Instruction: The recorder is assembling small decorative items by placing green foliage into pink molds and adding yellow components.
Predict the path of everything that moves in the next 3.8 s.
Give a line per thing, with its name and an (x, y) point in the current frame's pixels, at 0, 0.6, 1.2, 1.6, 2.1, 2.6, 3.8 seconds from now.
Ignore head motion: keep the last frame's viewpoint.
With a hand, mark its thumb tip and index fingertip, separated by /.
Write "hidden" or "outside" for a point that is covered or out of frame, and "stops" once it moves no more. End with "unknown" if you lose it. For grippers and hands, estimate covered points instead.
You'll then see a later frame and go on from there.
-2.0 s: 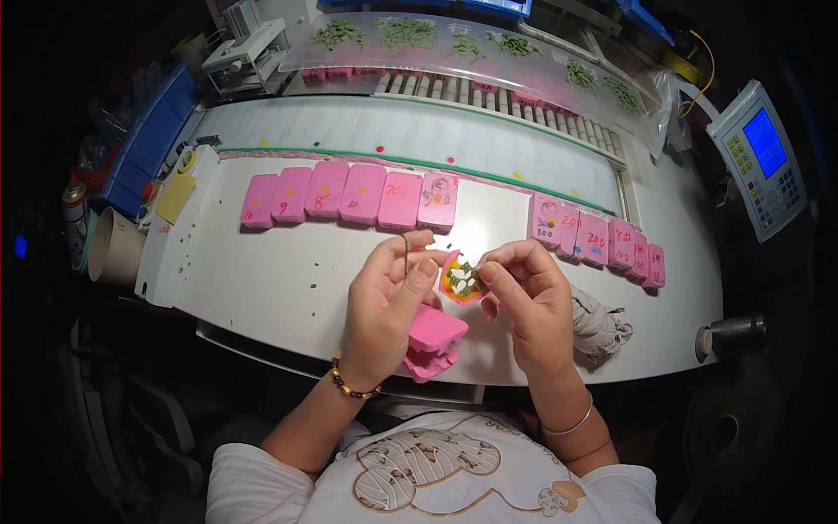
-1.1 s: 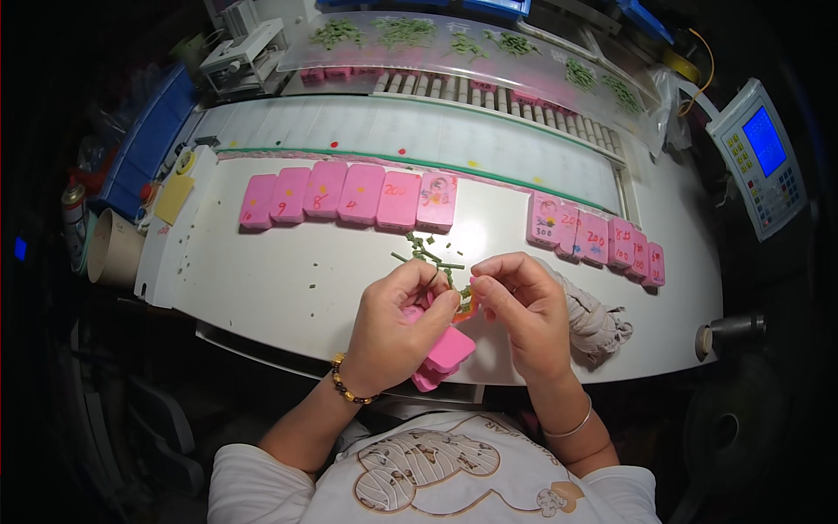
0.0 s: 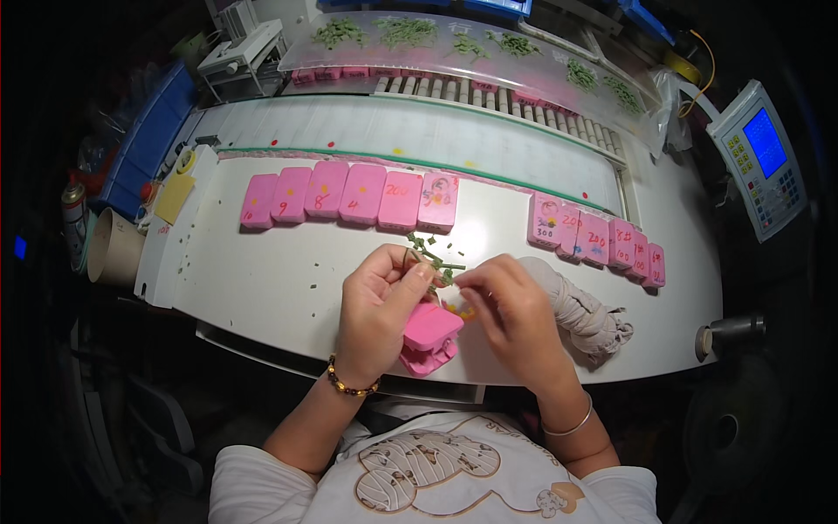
pink rubber mold with orange cavity: (429, 339) (433, 361) (427, 366) (430, 360) (427, 346) (415, 349) (413, 349)
green molded foliage piece: (443, 284) (449, 287) (446, 283) (444, 280) (441, 276) (464, 275) (446, 269)
left hand: (423, 266)/(427, 271) (454, 306)/(446, 307) (454, 313)/(448, 313) (454, 312)/(444, 310) (444, 293)/(434, 291) (420, 273)/(438, 273) (405, 261)/(430, 279)
right hand: (472, 292)/(469, 280) (473, 297)/(463, 281) (474, 303)/(474, 291) (477, 266)/(474, 271) (450, 279)/(461, 276) (485, 238)/(475, 249) (474, 249)/(470, 255)

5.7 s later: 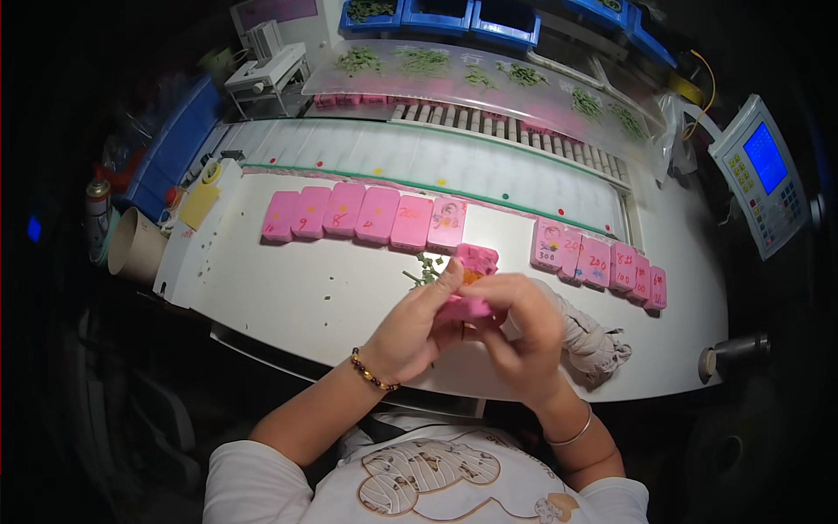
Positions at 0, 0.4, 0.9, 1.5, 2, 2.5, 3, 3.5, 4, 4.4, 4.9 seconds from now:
pink rubber mold with orange cavity: (471, 284) (426, 283) (442, 314) (432, 335) (428, 333) (388, 282) (352, 271) (384, 292) (378, 291) (399, 297) (431, 313)
orange and pink mold insert: (457, 320) (457, 320) (457, 320) (457, 320) (457, 320) (457, 320) (457, 320) (450, 318) (544, 268) (520, 286) (515, 294)
gray cloth powder pouch: (588, 341) (588, 341) (584, 266) (467, 282) (462, 284) (443, 321) (495, 306) (568, 319) stops
left hand: (444, 253)/(488, 267) (412, 221)/(463, 245) (428, 252)/(475, 278) (418, 246)/(461, 281) (411, 247)/(455, 283) (336, 252)/(402, 239) (290, 242)/(354, 215) (335, 248)/(392, 260) (335, 249)/(390, 263) (355, 248)/(406, 265) (397, 260)/(446, 276)
right hand: (480, 320)/(472, 295) (503, 353)/(493, 330) (570, 302)/(571, 251) (501, 310)/(461, 265) (492, 309)/(456, 265) (490, 341)/(446, 299) (530, 331)/(494, 286) (467, 325)/(465, 309) (547, 295)/(544, 278) (522, 306)/(532, 295) (526, 294)/(531, 284)

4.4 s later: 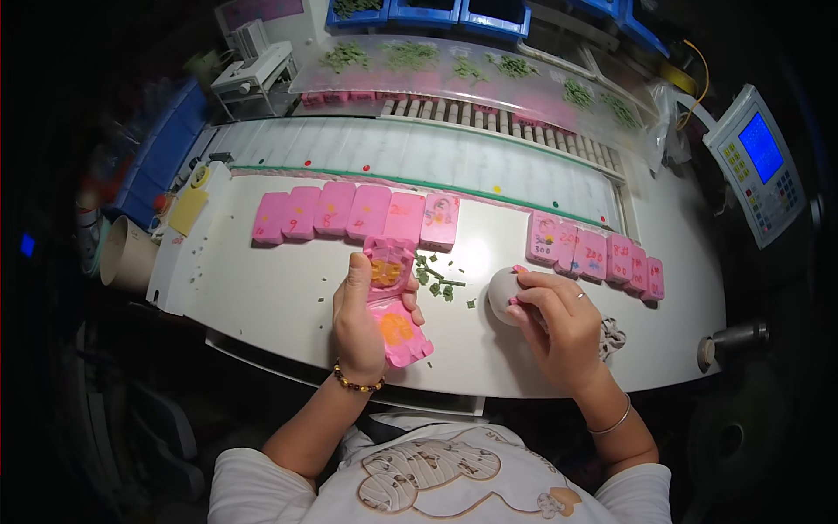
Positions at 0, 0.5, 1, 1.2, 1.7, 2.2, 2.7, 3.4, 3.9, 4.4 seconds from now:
pink rubber mold with orange cavity: (393, 301) (426, 316) (439, 328) (439, 328) (445, 339) (448, 341) (485, 311) (480, 315) (469, 326) (469, 311)
orange and pink mold insert: (516, 287) (511, 296) (436, 304) (436, 304) (443, 314) (449, 315) (475, 303) (470, 316) (465, 311) (461, 307)
left hand: (345, 253)/(398, 269) (389, 264)/(440, 278) (397, 273)/(451, 291) (396, 273)/(453, 294) (404, 281)/(465, 301) (404, 285)/(471, 304) (461, 303)/(452, 270) (456, 301)/(458, 288) (450, 300)/(450, 279) (440, 304)/(438, 274)
right hand: (519, 306)/(529, 294) (523, 295)/(527, 284) (457, 319)/(464, 306) (454, 316)/(462, 305) (463, 310)/(485, 277) (466, 311)/(466, 286) (484, 305)/(485, 288) (480, 316)/(483, 297) (475, 320)/(480, 300) (467, 325)/(472, 300)

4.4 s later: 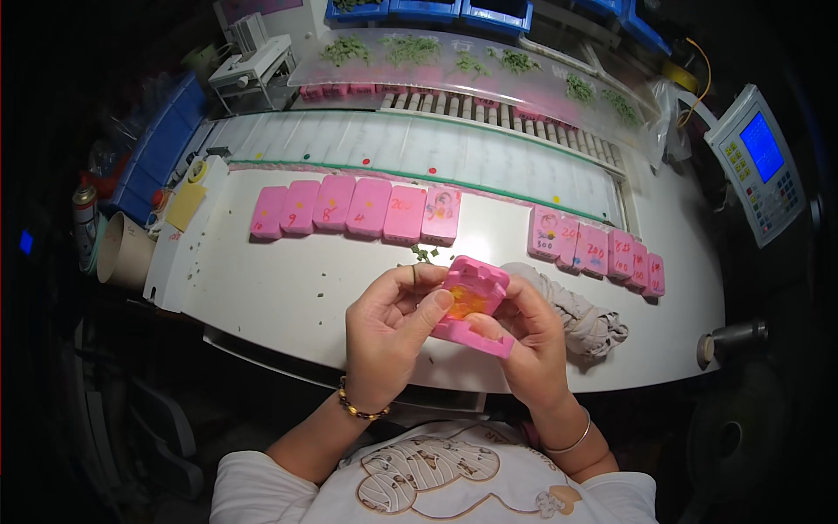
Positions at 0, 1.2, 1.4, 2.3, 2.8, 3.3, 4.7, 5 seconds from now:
pink rubber mold with orange cavity: (473, 307) (458, 329) (459, 331) (463, 337) (464, 338) (469, 339) (464, 338) (456, 338)
orange and pink mold insert: (465, 303) (454, 315) (453, 318) (458, 325) (458, 332) hidden (457, 322) (450, 323)
thin dark rubber band: (414, 278) (408, 296) (406, 300) (413, 303) (420, 297) (426, 300) (415, 299) (413, 301)
left hand: (443, 299)/(441, 269) (446, 330)/(434, 290) (444, 332)/(432, 293) (451, 331)/(441, 299) (444, 328)/(444, 305) (446, 329)/(444, 301) (448, 333)/(442, 293) (445, 335)/(438, 295)
right hand: (471, 321)/(476, 296) (469, 330)/(467, 304) (466, 331)/(462, 301) (464, 339)/(464, 307) (462, 344)/(467, 314) (463, 328)/(462, 310) (469, 331)/(470, 307) (467, 335)/(466, 310)

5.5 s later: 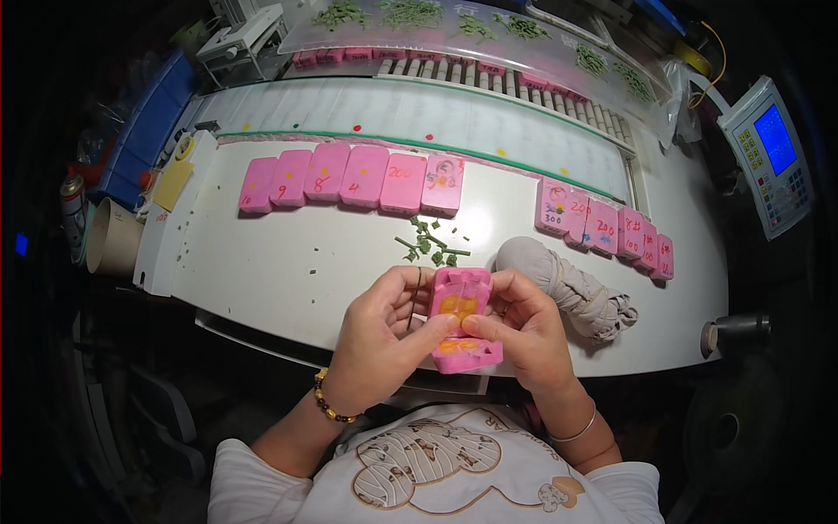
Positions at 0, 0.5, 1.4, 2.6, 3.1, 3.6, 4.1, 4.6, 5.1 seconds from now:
pink rubber mold with orange cavity: (463, 321) (471, 328) (473, 323) (472, 306) (501, 291) (486, 317) (485, 299) (471, 324) (369, 114)
thin dark rubber band: (418, 282) (421, 285) (420, 285) (429, 285) (399, 260) (467, 296) (474, 302) (480, 323) hidden
left hand: (453, 320)/(444, 281) (460, 325)/(451, 285) (454, 325)/(448, 280) (459, 318)/(443, 288) (408, 281)/(432, 249) (459, 330)/(478, 287) (425, 300)/(444, 287) (365, 259)/(397, 269) (357, 147)/(349, 129)
right hand: (468, 323)/(471, 290) (484, 311)/(481, 289) (490, 298)/(486, 276) (471, 324)/(479, 298) (494, 310)/(509, 275) (488, 327)/(501, 290) (500, 308)/(517, 267) (495, 323)/(500, 276) (490, 296)/(515, 231)

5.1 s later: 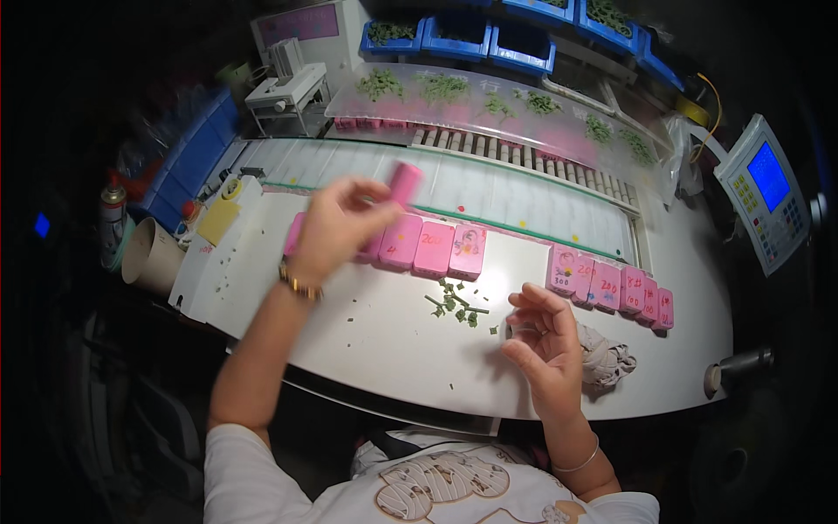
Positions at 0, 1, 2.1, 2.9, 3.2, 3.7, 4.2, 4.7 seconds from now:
pink rubber mold with orange cavity: (403, 187) (314, 150) (314, 150) hidden hidden hidden hidden hidden
gray cloth powder pouch: (589, 352) (555, 334) (595, 335) stops
pink rubber mold with yellow cavity: (467, 250) (467, 250) (488, 363) (483, 377) (482, 374) (477, 366) (465, 353) (447, 353)
left hand: (391, 215)/(383, 197) (445, 276)/(445, 236) (474, 385)/(486, 341) (462, 393)/(485, 355) (461, 388)/(483, 347) (472, 375)/(479, 344) (439, 314)/(451, 313) (436, 281)/(467, 311)
right hand: (500, 347)/(523, 292) (560, 365)/(576, 318) (503, 376)/(503, 351) (491, 368)/(483, 390) (492, 361)/(482, 386) (497, 365)/(479, 382) (505, 380)/(487, 396) (471, 396)/(475, 393)

